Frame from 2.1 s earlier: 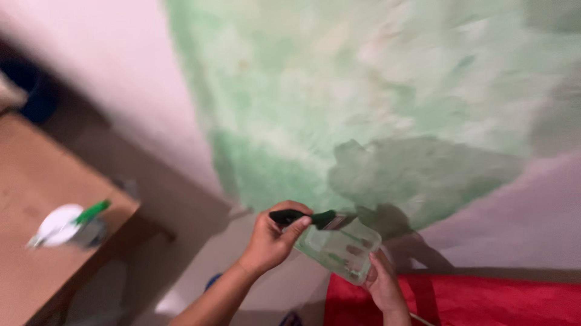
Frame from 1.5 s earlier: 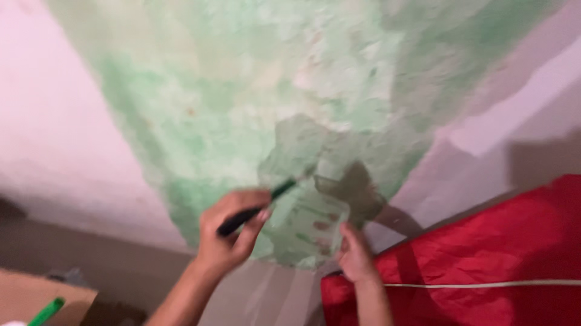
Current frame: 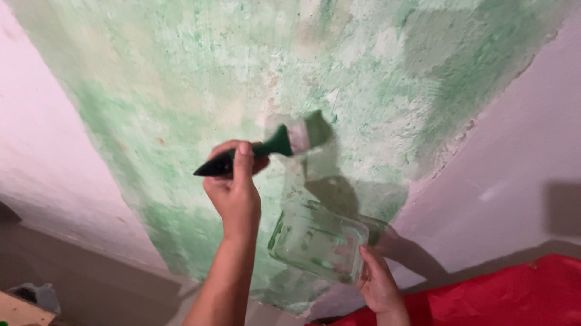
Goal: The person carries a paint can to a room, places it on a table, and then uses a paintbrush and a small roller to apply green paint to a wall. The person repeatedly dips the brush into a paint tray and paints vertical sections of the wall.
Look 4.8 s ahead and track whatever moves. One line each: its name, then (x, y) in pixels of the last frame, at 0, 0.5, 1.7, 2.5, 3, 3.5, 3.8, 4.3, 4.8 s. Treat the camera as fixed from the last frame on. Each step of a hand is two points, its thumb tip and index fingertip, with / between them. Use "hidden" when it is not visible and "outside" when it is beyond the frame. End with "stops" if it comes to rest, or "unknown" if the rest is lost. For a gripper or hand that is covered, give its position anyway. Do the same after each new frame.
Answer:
green-handled paintbrush: (271, 146) (284, 139) (303, 145) (272, 180) (262, 168) (385, 117) (322, 228) (416, 36) (310, 40)
clear plastic paint tray: (318, 243) (319, 239) (330, 243) (325, 238) (336, 238) (333, 247) (336, 262) (341, 244) (345, 249)
left hand: (244, 142)/(247, 141) (255, 135)/(257, 134) (296, 150)/(293, 146) (259, 164)/(260, 164) (252, 155)/(252, 156) (350, 166)/(372, 162) (318, 231)/(328, 227) (398, 77)/(425, 66) (304, 55)/(315, 56)
right hand: (365, 248)/(352, 240) (367, 250)/(353, 243) (378, 264)/(367, 250) (371, 256)/(361, 240) (379, 262)/(369, 245) (384, 262)/(378, 250) (379, 258)/(373, 247) (386, 248)/(377, 239) (384, 249)/(374, 240)

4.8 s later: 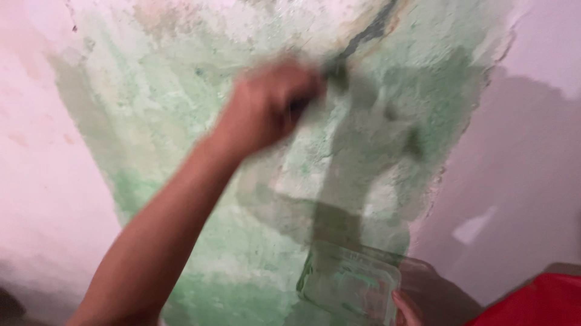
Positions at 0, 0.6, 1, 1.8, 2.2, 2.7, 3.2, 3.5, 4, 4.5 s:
green-handled paintbrush: (310, 92) (254, 280) outside hidden hidden outside outside outside outside outside
clear plastic paint tray: (350, 283) outside outside outside outside outside outside outside outside outside
left hand: (307, 102)/(315, 102) (254, 296)/(256, 287) outside unknown
right hand: (387, 279)/(377, 272) outside/(337, 323) outside outside outside outside outside outside outside outside

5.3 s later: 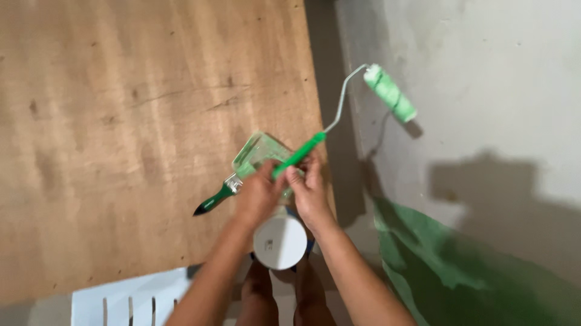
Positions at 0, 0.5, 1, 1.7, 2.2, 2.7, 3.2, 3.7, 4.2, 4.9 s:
small green paint roller: (321, 136) (289, 135) (297, 140) (296, 139) (297, 135) (269, 97) stops
white paint can lid: (280, 242) (280, 242) (280, 242) (280, 242) (280, 242) (280, 242) (283, 223) (276, 219) (246, 269) (146, 172)
left hand: (286, 174)/(280, 166) (259, 147)/(249, 142) (266, 152)/(259, 138) (264, 151)/(258, 142) (263, 150)/(255, 139) (291, 270)/(309, 222) (283, 227)/(256, 190) (266, 217)/(256, 197) (234, 294)/(235, 278) (167, 199)/(173, 191)
right hand: (291, 170)/(301, 152) (329, 214)/(334, 198) (334, 215)/(338, 201) (334, 216)/(337, 202) (334, 215)/(336, 202) (328, 232)/(323, 202) (284, 246)/(300, 190) (278, 230)/(291, 184) (287, 224)/(293, 184) (298, 204)/(302, 200)

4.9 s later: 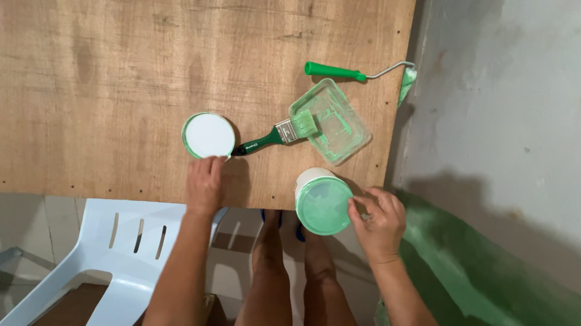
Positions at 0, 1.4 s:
green-stained inner can lid: (325, 206) (338, 226)
left hand: (221, 167)/(227, 160) (316, 221)/(306, 228)

